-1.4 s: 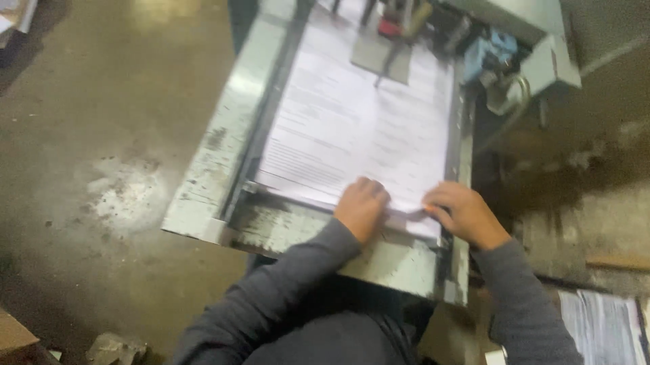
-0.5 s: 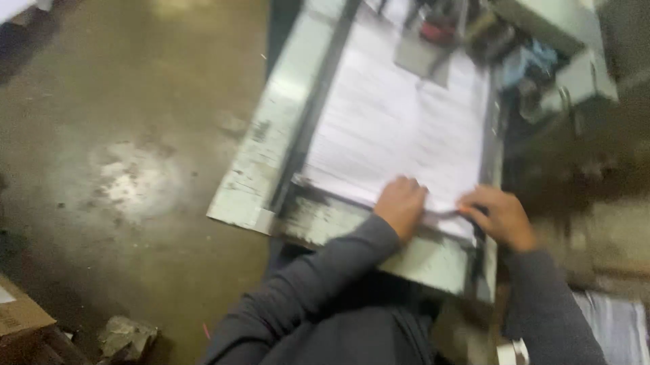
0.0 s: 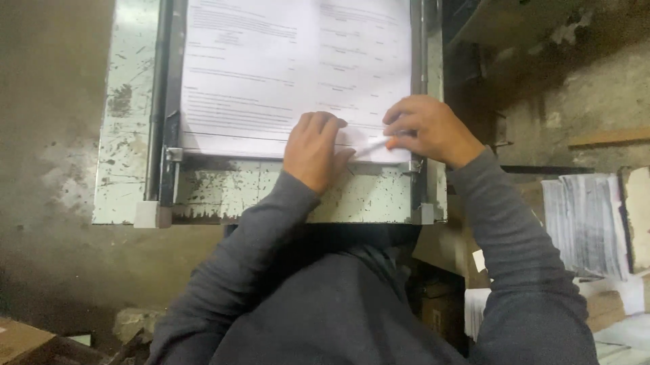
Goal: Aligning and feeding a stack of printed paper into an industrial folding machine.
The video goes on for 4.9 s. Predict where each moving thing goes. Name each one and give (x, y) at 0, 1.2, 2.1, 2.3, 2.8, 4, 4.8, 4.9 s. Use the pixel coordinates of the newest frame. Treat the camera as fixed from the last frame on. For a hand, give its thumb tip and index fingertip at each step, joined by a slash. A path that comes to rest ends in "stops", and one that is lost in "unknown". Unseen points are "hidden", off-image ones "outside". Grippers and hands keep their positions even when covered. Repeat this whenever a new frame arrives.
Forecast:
stack of printed paper sheets: (299, 76) (311, 78) (311, 77) (309, 79) (307, 79) (295, 64) (276, 41) (275, 38)
left hand: (347, 149)/(342, 125) (345, 149)/(347, 129) (348, 152)/(348, 127) (348, 152)/(345, 128) (348, 154)/(346, 125) (351, 152)/(333, 120) (310, 147)/(317, 131) (311, 151)/(315, 133)
right hand: (384, 147)/(388, 136) (391, 136)/(395, 131) (399, 147)/(397, 134) (393, 154)/(398, 140) (394, 146)/(397, 131) (380, 141)/(387, 132) (386, 156)/(379, 129) (386, 166)/(379, 138)

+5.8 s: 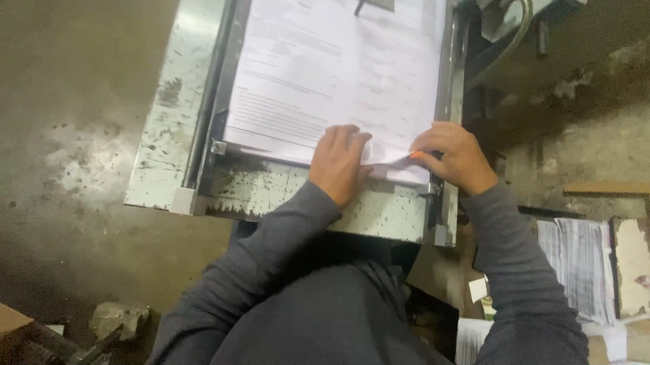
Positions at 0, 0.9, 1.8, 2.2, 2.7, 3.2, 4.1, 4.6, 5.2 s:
stack of printed paper sheets: (337, 79) (338, 90) (339, 94) (340, 94) (340, 91) (340, 90) (342, 88) stops
left hand: (365, 167)/(367, 135) (363, 170)/(363, 140) (364, 165)/(364, 138) (374, 167)/(362, 140) (366, 166)/(365, 137) (374, 171)/(363, 140) (370, 172)/(361, 140) (369, 171)/(357, 154) (363, 168)/(360, 143)
right hand: (409, 156)/(412, 152) (409, 163)/(413, 159) (416, 162)/(418, 156) (408, 163)/(412, 160) (413, 163)/(415, 156) (410, 160)/(413, 157) (408, 174)/(414, 164) (417, 162)/(414, 160) (414, 177)/(415, 162)

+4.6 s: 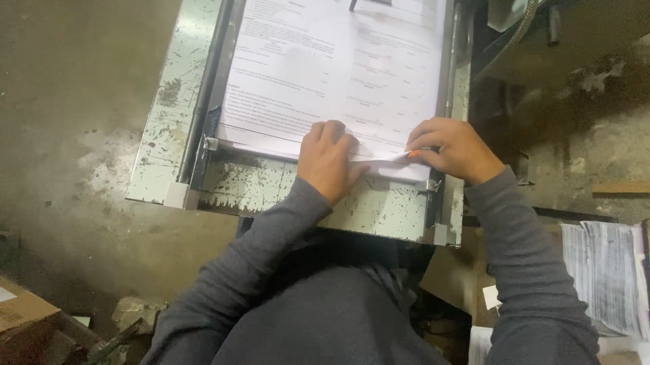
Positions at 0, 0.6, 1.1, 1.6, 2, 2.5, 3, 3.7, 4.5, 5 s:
stack of printed paper sheets: (334, 79) (336, 76) (335, 76) (331, 61) (334, 62) (334, 79) (343, 84) stops
left hand: (363, 165)/(350, 147) (356, 162)/(352, 136) (357, 160)/(350, 137) (355, 159)/(349, 133) (355, 164)/(347, 136) (357, 161)/(351, 149) (362, 159)/(355, 135) (360, 156)/(360, 127) (365, 156)/(357, 133) (358, 154)/(357, 127)
right hand: (412, 155)/(409, 153) (409, 170)/(410, 155) (409, 146)/(409, 144) (410, 166)/(405, 156) (410, 180)/(408, 155) (410, 148)/(413, 147) (409, 171)/(413, 151) (412, 169)/(417, 151) (415, 145)/(415, 147) (411, 168)/(420, 154)

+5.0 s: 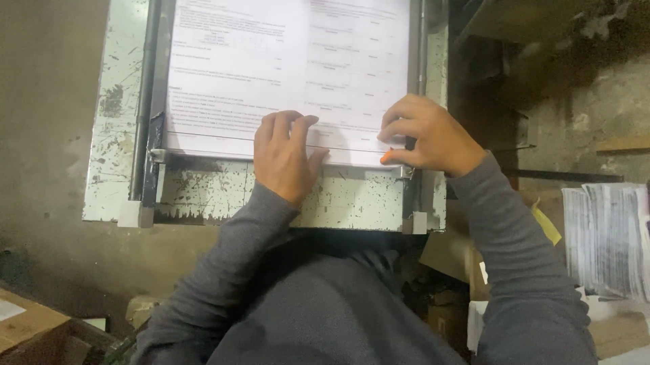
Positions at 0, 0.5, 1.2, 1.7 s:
right hand: (375, 160)/(386, 143) (374, 139)/(380, 136) (381, 152)/(384, 143) (375, 139)/(378, 134)

